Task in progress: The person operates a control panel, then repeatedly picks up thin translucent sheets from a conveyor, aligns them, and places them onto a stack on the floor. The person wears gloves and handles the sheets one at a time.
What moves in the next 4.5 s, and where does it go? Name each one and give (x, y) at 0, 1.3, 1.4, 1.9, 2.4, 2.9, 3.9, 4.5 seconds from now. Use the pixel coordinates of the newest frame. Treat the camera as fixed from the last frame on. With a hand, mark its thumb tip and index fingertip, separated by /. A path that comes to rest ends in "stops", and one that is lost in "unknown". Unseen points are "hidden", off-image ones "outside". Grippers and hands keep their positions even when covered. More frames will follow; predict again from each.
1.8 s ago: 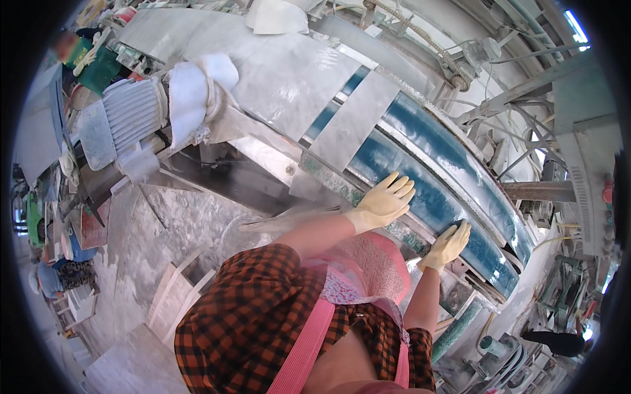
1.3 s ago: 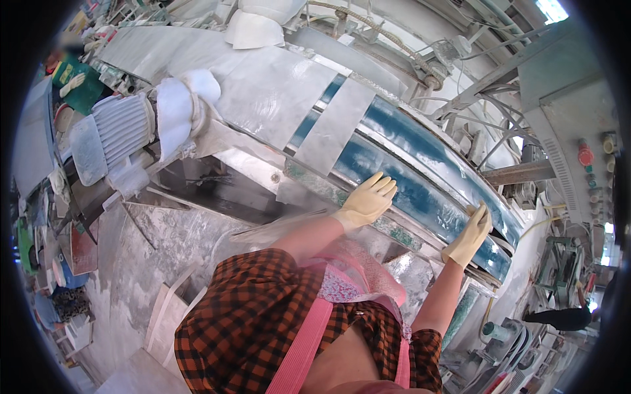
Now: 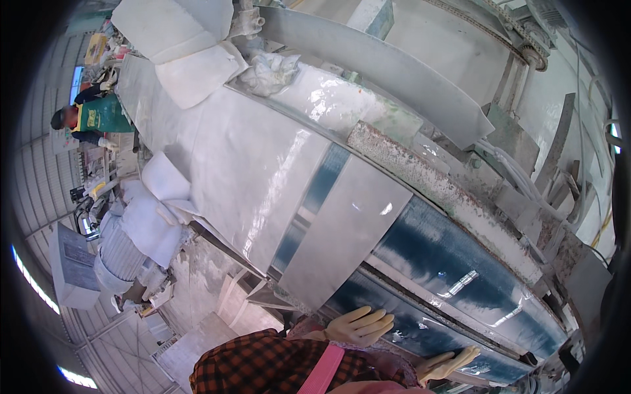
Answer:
left hand: (379, 329)/(389, 322) (397, 328)/(410, 314) (400, 328)/(412, 314) (406, 323)/(414, 312) (398, 323)/(403, 313) (398, 322)/(405, 311) (394, 328)/(398, 317) (389, 333)/(393, 322)
right hand: (456, 355)/(473, 347) (469, 342)/(483, 333) (470, 340)/(484, 332) (479, 331)/(491, 320) (475, 329)/(489, 318) (476, 327)/(490, 315) (476, 327)/(489, 317) (474, 330)/(487, 320)

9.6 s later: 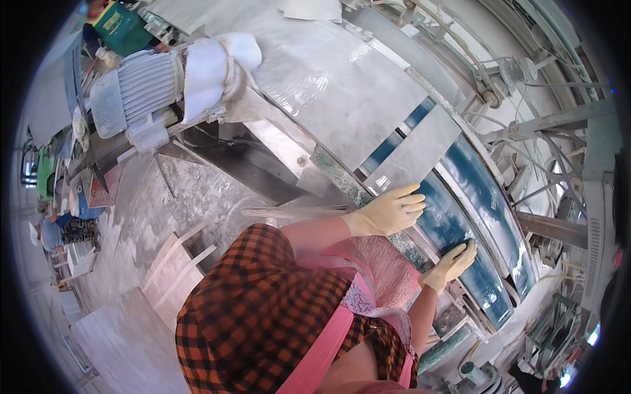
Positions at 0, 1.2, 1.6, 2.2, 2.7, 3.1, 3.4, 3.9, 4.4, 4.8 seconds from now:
left hand: (406, 223)/(409, 216) (406, 223)/(408, 214) (408, 221)/(415, 212) (408, 222)/(416, 210) (407, 224)/(409, 215) (409, 222)/(417, 210) (398, 238)/(409, 226) (394, 249)/(408, 236) (393, 249)/(405, 236) (399, 236)/(409, 226)
right hand: (463, 245)/(471, 241) (464, 243)/(476, 238) (462, 244)/(474, 237) (463, 243)/(476, 237) (464, 243)/(475, 238) (462, 247)/(473, 241) (458, 253)/(468, 247) (453, 260)/(466, 252) (455, 258)/(465, 252) (456, 250)/(466, 243)

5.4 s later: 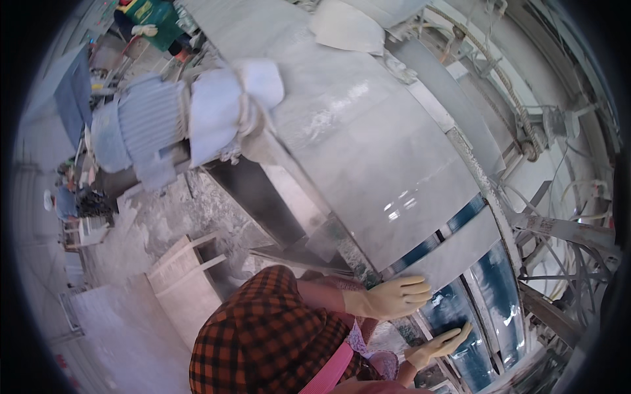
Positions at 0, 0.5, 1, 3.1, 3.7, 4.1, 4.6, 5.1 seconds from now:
long grey marble strip: (454, 256) (454, 256) (454, 256) (471, 264) (468, 257) (483, 301) (467, 335) (458, 367)
left hand: (408, 313)/(423, 301) (416, 301)/(427, 292) (424, 295)/(438, 283) (429, 310)/(441, 301) (421, 268)/(433, 260) (420, 280)/(427, 258) (459, 282)/(449, 283) outside
right hand: (461, 329)/(469, 322) (471, 320)/(475, 313) unknown

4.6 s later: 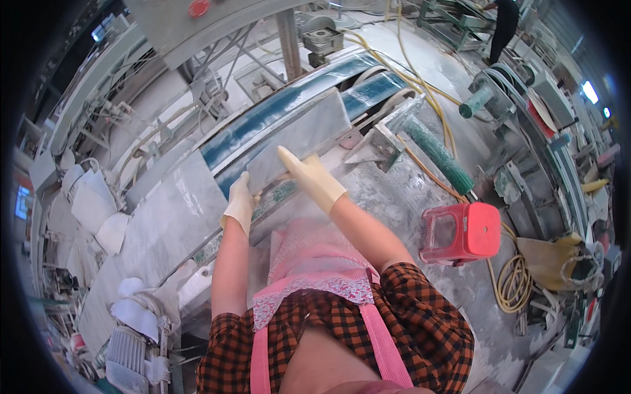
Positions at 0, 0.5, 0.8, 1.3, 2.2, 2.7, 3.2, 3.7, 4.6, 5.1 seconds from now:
long grey marble strip: (296, 140) (313, 137) (332, 149) (337, 144) (365, 153) (361, 151) (309, 156) (276, 155) (243, 154) (255, 146)
left hand: (243, 168)/(251, 176) (345, 116)/(320, 92) (371, 119)/(356, 122) (345, 104)/(345, 119) (345, 135)/(335, 121) (318, 146)/(319, 149) (290, 173)/(302, 172) (243, 174)/(253, 175) (233, 162)/(239, 162) (232, 163)/(206, 162)
right hand: (279, 152)/(279, 146) (286, 158)/(285, 156) (293, 165)/(293, 170) (304, 167)/(302, 168) (389, 164)/(381, 155) (370, 144)/(363, 140) (307, 146)/(305, 147) (277, 146)/(277, 150) (252, 150)/(252, 152) (248, 137)/(259, 140)

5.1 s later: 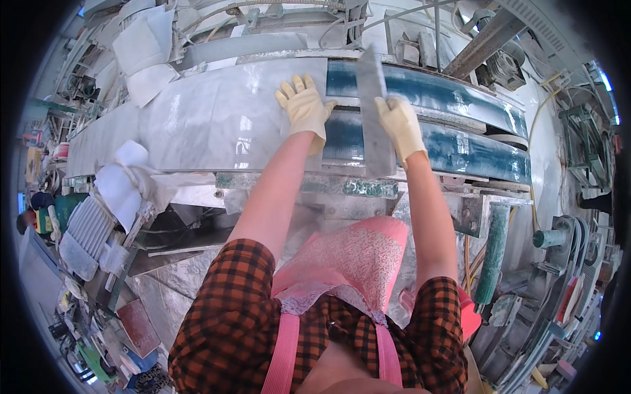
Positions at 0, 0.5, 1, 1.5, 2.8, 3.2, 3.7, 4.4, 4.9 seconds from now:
long grey marble strip: (375, 111) (359, 102) (321, 94) (329, 95) (327, 92) (325, 85) (326, 91) (336, 98) (335, 98)
long grey marble strip: (310, 110) (279, 107) (315, 95) (320, 96) (322, 92) (321, 85) (321, 91) (328, 98) (330, 98)
long grey marble strip: (274, 112) (274, 112) (274, 112) (274, 112) (310, 97) (320, 87) (321, 93) (330, 100) (330, 100)
long grey marble strip: hidden hidden (239, 114) (239, 114) (239, 114) (245, 110) (238, 107) (317, 100) (321, 102)
long grey marble strip: hidden hidden hidden hidden (195, 118) (195, 118) (195, 118) (208, 116) (204, 114)
left hand: (332, 101)/(304, 77) (296, 81)/(289, 78) (306, 68)/(310, 81) (341, 101)/(337, 114) (304, 76)/(302, 82) (274, 101)/(248, 82) (247, 86)/(242, 84) (242, 104)/(219, 90) (216, 88)/(213, 84)
right hand: (375, 97)/(382, 107) (362, 122)/(368, 106) (323, 114)/(336, 95) (343, 103)/(344, 98) (324, 116)/(345, 93) (332, 118)/(351, 94) (335, 111)/(353, 93) (339, 117)/(360, 90) (336, 116)/(359, 104)

